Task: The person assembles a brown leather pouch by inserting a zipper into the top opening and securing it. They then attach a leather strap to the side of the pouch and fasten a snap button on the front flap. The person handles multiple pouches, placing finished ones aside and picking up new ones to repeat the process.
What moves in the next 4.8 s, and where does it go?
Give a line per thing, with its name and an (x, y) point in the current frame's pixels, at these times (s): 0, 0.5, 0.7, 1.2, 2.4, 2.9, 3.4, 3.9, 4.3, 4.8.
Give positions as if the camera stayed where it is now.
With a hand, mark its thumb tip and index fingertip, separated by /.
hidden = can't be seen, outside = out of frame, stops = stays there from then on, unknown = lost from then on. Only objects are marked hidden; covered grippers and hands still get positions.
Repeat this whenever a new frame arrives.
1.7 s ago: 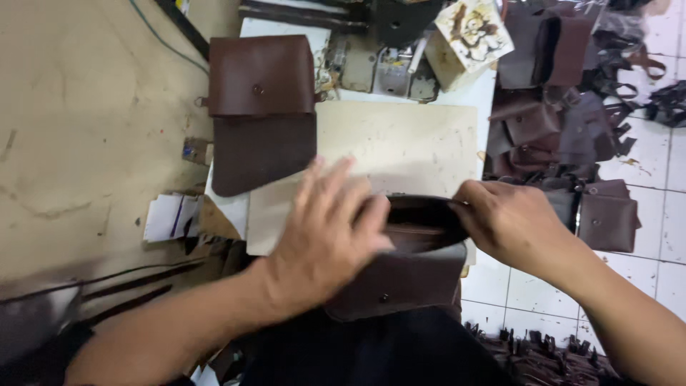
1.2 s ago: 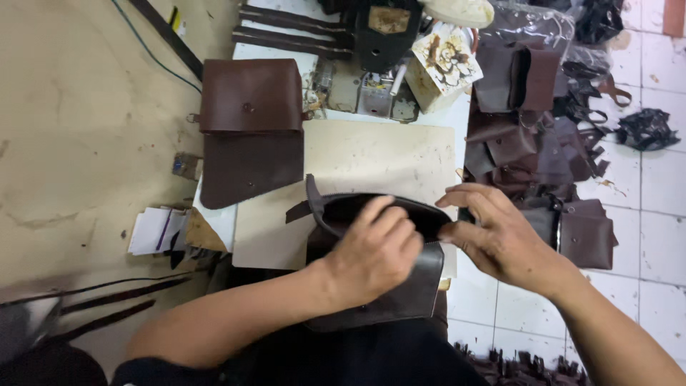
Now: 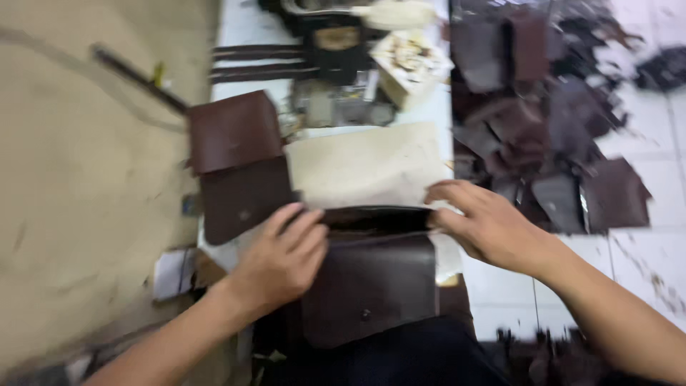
brown leather pouch: (372, 263) (350, 265) (348, 256) (351, 265) (482, 252) (651, 206) (599, 192) stops
left hand: (325, 244)/(324, 240) (307, 236)/(304, 238) (304, 247)/(297, 241) (308, 259)/(307, 246) (319, 255)/(308, 223) (325, 249)/(312, 221) (325, 244)/(313, 220) (320, 246)/(318, 238) (237, 188)/(184, 184) (217, 192)/(196, 186)
right hand: (435, 231)/(437, 223) (446, 237)/(435, 233) (435, 243)/(432, 235) (434, 249)/(430, 241) (560, 269)/(562, 241) outside (539, 243)/(543, 231) (518, 207)/(519, 199) (363, 222)/(360, 203) (335, 205)/(331, 180)

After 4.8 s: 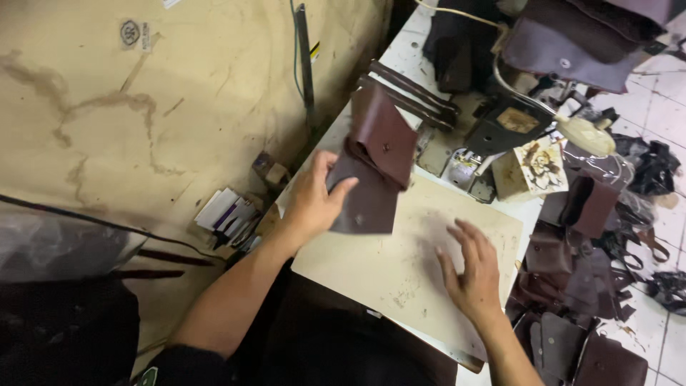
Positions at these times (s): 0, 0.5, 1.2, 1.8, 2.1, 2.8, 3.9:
brown leather pouch: (373, 161) (394, 254) (396, 294) (425, 281) (411, 270) (414, 279) (431, 260)
left hand: (354, 180)/(335, 164) (383, 237)/(377, 222) (397, 274)/(404, 256) (415, 271)/(399, 253) (443, 364)/(434, 373) (415, 227)/(397, 197) (382, 260)/(384, 245)
right hand: (438, 250)/(449, 230) (429, 267)/(432, 240) (447, 267)/(441, 265) (462, 247)/(458, 245) (463, 240)/(469, 250) (460, 244)/(455, 242) (466, 274)/(467, 263)

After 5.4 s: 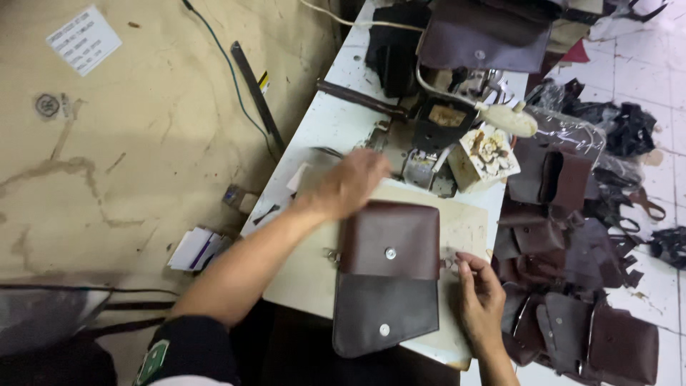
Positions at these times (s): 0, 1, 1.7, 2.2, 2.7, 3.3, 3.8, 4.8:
dark brown zipper strip: (341, 157) (416, 287) (431, 285) (494, 261) (543, 303) (493, 290) (436, 292) (484, 353)
left hand: (383, 153)/(392, 181) (435, 288)/(436, 284) (428, 283)/(428, 288) (328, 133)/(338, 137) (341, 139)/(325, 129) (443, 289)/(443, 300) (365, 302)/(359, 312) (418, 264)/(427, 251)
right hand: (465, 266)/(459, 258) (441, 287)/(433, 296) (435, 276)/(424, 284) (574, 313)/(568, 311) (609, 313)/(599, 315) (552, 292)/(537, 287) (522, 288)/(514, 286) (487, 328)/(495, 307)

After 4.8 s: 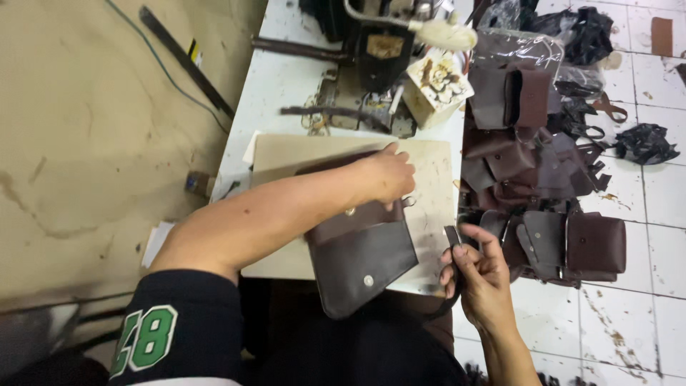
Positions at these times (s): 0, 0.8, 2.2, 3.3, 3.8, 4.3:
brown leather pouch: (357, 231) (385, 215) (395, 229) (388, 224) (386, 207) (383, 211)
dark brown zipper strip: (454, 273) (410, 191) (412, 204) (451, 282) (461, 261) (462, 258)
left hand: (388, 207)/(396, 194) (363, 212)/(351, 213) (372, 233)/(366, 209) (335, 222)/(332, 216) (322, 216)/(320, 206) (316, 231)/(320, 220)
right hand: (457, 251)/(463, 231) (397, 212)/(401, 199) (411, 227)/(409, 217) (445, 233)/(441, 235) (459, 230)/(456, 225) (447, 246)/(446, 236)

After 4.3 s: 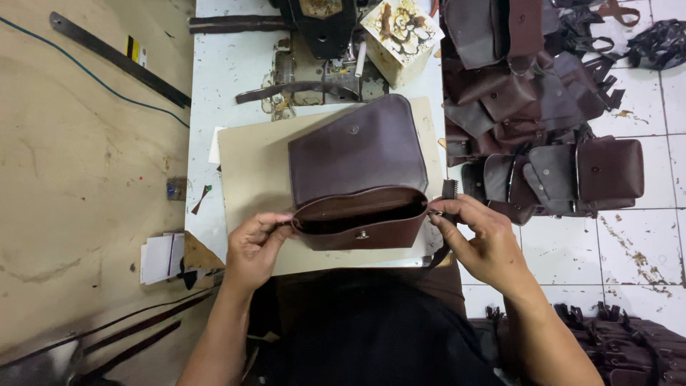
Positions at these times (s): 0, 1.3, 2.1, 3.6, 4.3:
brown leather pouch: (359, 191) (361, 205) stops
dark brown zipper strip: (447, 231) (449, 218) (448, 219) (457, 208) (441, 210)
left hand: (291, 227)/(291, 215) (288, 248)/(294, 238) (289, 251)/(293, 238) (337, 255)/(341, 241) (328, 242)/(331, 223)
right hand: (429, 220)/(426, 209) (433, 239)/(430, 233) (434, 240)/(429, 233) (448, 219)/(439, 217) (432, 223)/(428, 221)

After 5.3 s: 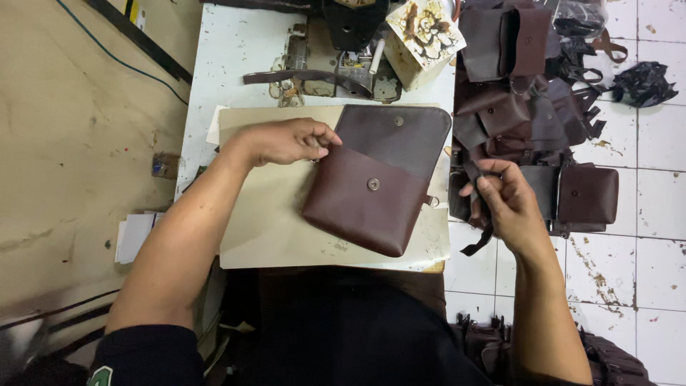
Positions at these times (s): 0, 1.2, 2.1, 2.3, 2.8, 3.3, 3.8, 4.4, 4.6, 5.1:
brown leather pouch: (375, 180) (365, 229) (376, 233) (373, 229) (371, 229) (367, 232) (366, 231) stops
dark brown zipper strip: (480, 214) (435, 237) (416, 227) (414, 226) (406, 225) (400, 225) (395, 225) (389, 225) (388, 223) (383, 220)
left hand: (323, 155)/(335, 147) (371, 253)/(374, 217) (393, 255)/(395, 219) (392, 251)/(396, 220) (387, 252)/(400, 214) (386, 248)/(388, 226) (383, 243)/(383, 226) (375, 241)/(369, 228) (372, 240)/(367, 227) (369, 232)/(363, 223)
right hand: (480, 182)/(479, 165) (433, 222)/(432, 226) (421, 229)/(412, 227) (420, 229)/(415, 227) (412, 234)/(405, 232) (409, 233)/(402, 233) (403, 232)/(396, 232) (400, 233)/(389, 232) (398, 232)/(387, 231) (393, 231)/(388, 233)

